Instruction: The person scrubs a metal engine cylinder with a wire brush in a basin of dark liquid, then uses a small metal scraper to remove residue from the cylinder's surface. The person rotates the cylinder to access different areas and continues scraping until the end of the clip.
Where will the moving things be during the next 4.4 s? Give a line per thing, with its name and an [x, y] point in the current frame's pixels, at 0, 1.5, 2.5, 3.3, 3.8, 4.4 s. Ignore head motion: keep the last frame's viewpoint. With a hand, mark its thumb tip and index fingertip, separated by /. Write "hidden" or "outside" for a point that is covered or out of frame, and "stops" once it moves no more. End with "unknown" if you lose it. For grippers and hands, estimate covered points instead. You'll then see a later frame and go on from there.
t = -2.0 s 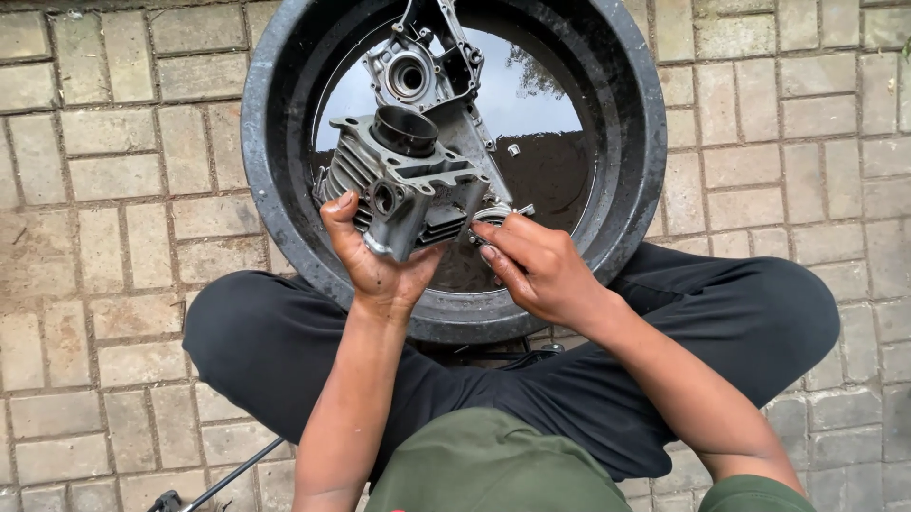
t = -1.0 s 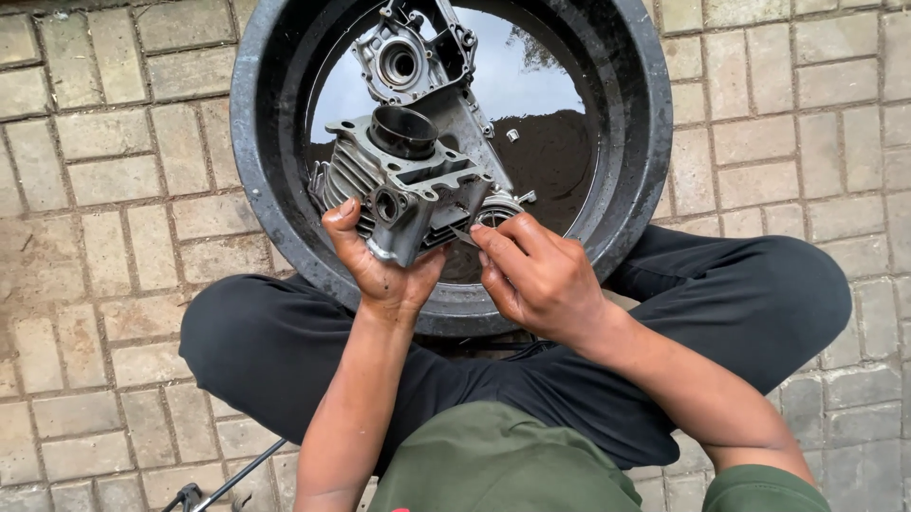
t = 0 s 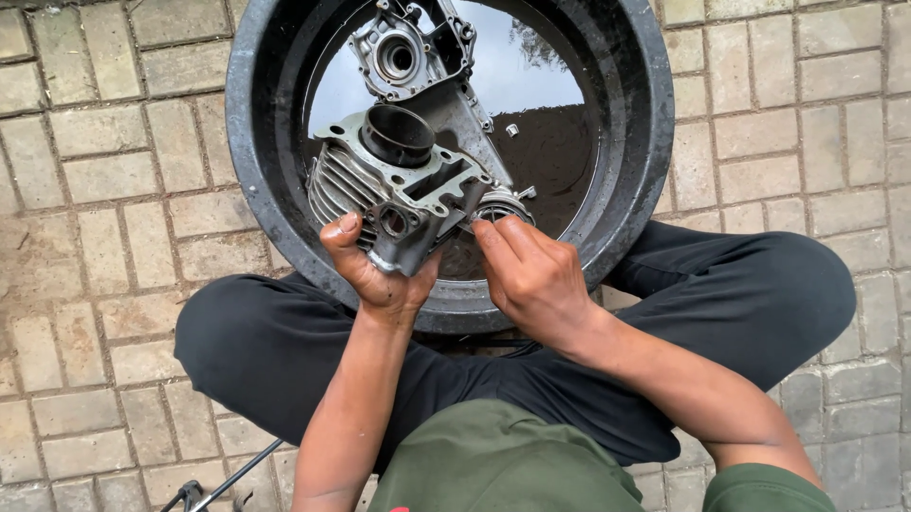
left hand: [352, 202]/[393, 175] [352, 209]/[389, 177] [355, 210]/[392, 170] [358, 209]/[389, 168] [374, 196]/[404, 167] [395, 190]/[406, 176]
right hand: [493, 236]/[476, 229] [482, 248]/[462, 236] [477, 253]/[455, 242] [491, 243]/[468, 230] [498, 233]/[471, 215] [485, 240]/[476, 239]

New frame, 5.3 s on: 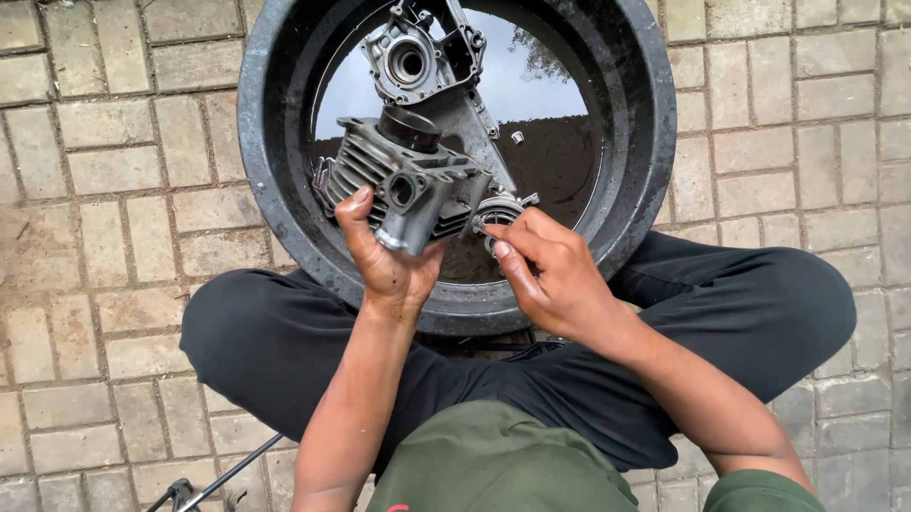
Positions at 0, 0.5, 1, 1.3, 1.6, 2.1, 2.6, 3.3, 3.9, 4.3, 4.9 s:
finned metal engine cylinder: [408, 179] [407, 180] [413, 183] [414, 184] [413, 182] [408, 181] [412, 182] [380, 170] [370, 179] [377, 175] [380, 176]
small flat metal scraper blade: [483, 232] [468, 241] [477, 240] [474, 236] [475, 233] [482, 232] [488, 230] [485, 212] hidden hidden [524, 151]
left hand: [367, 192]/[404, 162] [372, 204]/[403, 169] [397, 201]/[426, 175] [398, 196]/[426, 179] [404, 194]/[432, 178] [376, 190]/[418, 175] [366, 189]/[404, 178] [334, 189]/[371, 177] [334, 178]/[386, 167] [339, 179]/[389, 170] [312, 208]/[365, 182]
right hand: [504, 240]/[483, 235] [479, 250]/[460, 241] [482, 249]/[477, 253] [484, 243]/[474, 238] [491, 246]/[487, 238] [496, 245]/[495, 250] [498, 237]/[493, 253] [507, 227]/[495, 228] [450, 258]/[454, 261] [460, 249]/[463, 255] [535, 161]/[527, 162]

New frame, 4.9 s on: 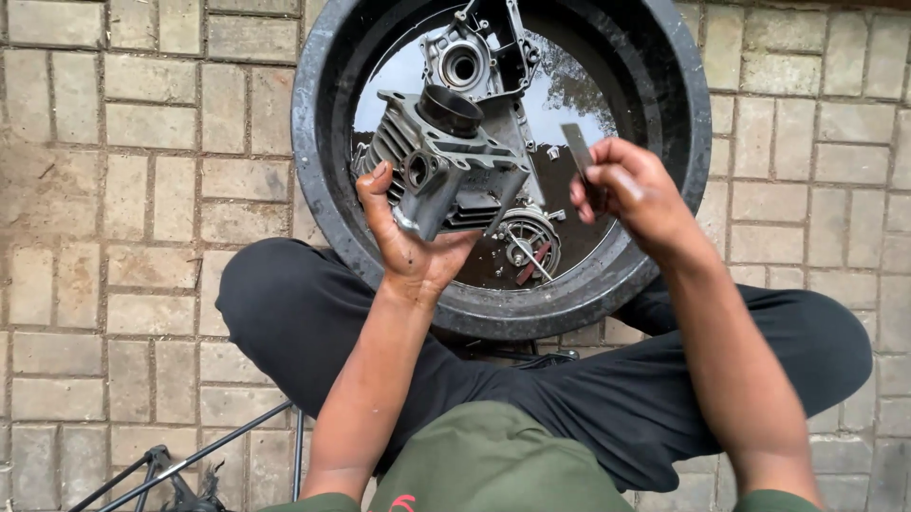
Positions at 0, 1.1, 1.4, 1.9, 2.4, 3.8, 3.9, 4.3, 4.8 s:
finned metal engine cylinder: [443, 162] [474, 169] [467, 171] [469, 171] stops
small flat metal scraper blade: [581, 159] [571, 198] [563, 204] [554, 198] [553, 198] [552, 198] [551, 196] [550, 199] [548, 208]
left hand: [376, 182]/[423, 167] [416, 176]/[465, 161] [437, 174]/[466, 158] [477, 190]/[451, 167] [481, 186]/[451, 174] [482, 191]/[448, 179] [482, 187]/[449, 174] [482, 181]/[445, 172] [481, 175]/[442, 168]
right hand: [590, 171]/[581, 171] [594, 213]/[580, 209] [582, 218]/[573, 212] [566, 216]/[558, 206] [560, 213]/[549, 204] [562, 213]/[555, 208] [559, 215]/[555, 206] [566, 218]/[562, 212] [573, 222]/[568, 231]

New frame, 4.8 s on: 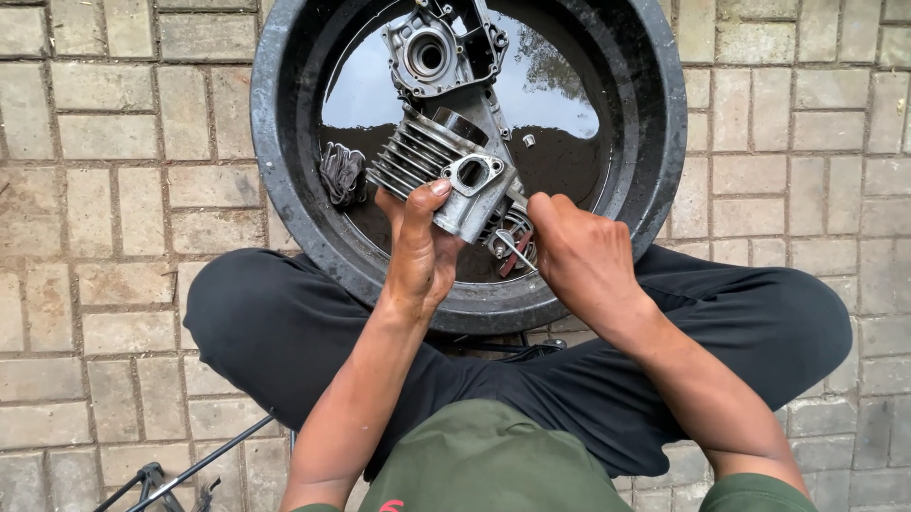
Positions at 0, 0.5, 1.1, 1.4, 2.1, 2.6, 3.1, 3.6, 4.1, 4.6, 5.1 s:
small flat metal scraper blade: [522, 205] [519, 205] [518, 202] [514, 211] [513, 228] stops
left hand: [448, 177]/[409, 170] [450, 178]/[408, 169] [447, 177]/[406, 168] [449, 183]/[405, 168] [439, 204]/[430, 170] [444, 203]/[423, 155] [436, 199]/[447, 174] [437, 195]/[456, 174] [447, 208]/[431, 168] [435, 201]/[461, 185] [439, 205]/[420, 140]
right hand: [549, 218]/[544, 228] [547, 219]/[544, 233] [541, 215]/[529, 209] [534, 229]/[518, 223] [524, 241]/[509, 237] [522, 243]/[507, 241] [525, 240]/[510, 240] [538, 235]/[522, 233] [535, 238]/[528, 240] [529, 238]/[519, 236] [525, 246]/[523, 254]

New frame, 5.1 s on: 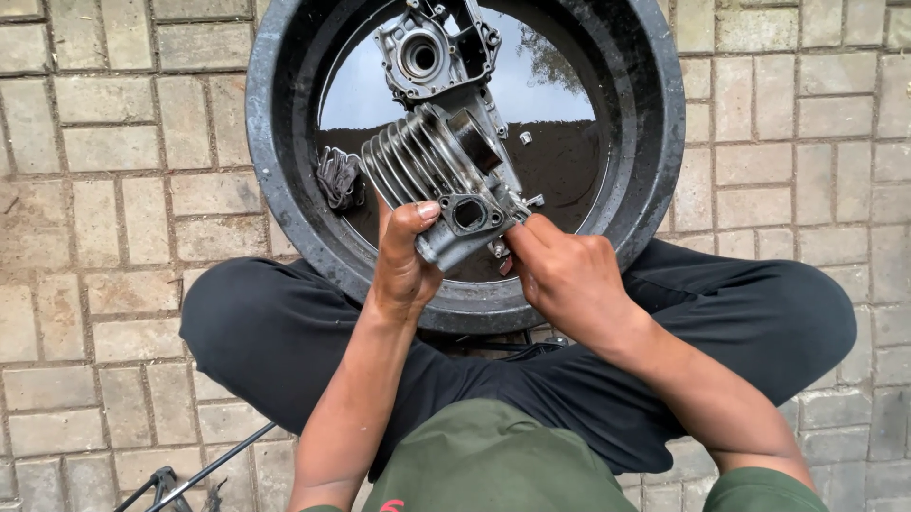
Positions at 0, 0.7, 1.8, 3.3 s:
finned metal engine cylinder: [441, 185] [430, 178] [442, 161] [427, 142]
small flat metal scraper blade: [505, 232] [499, 231] [594, 167] [503, 184]
left hand: [429, 208]/[409, 143] [415, 190]/[419, 140] [460, 170]/[400, 152] [402, 157]/[426, 135]
right hand: [518, 246]/[516, 254] [514, 246]/[507, 250] [607, 170]/[595, 175] [520, 189]/[514, 203]

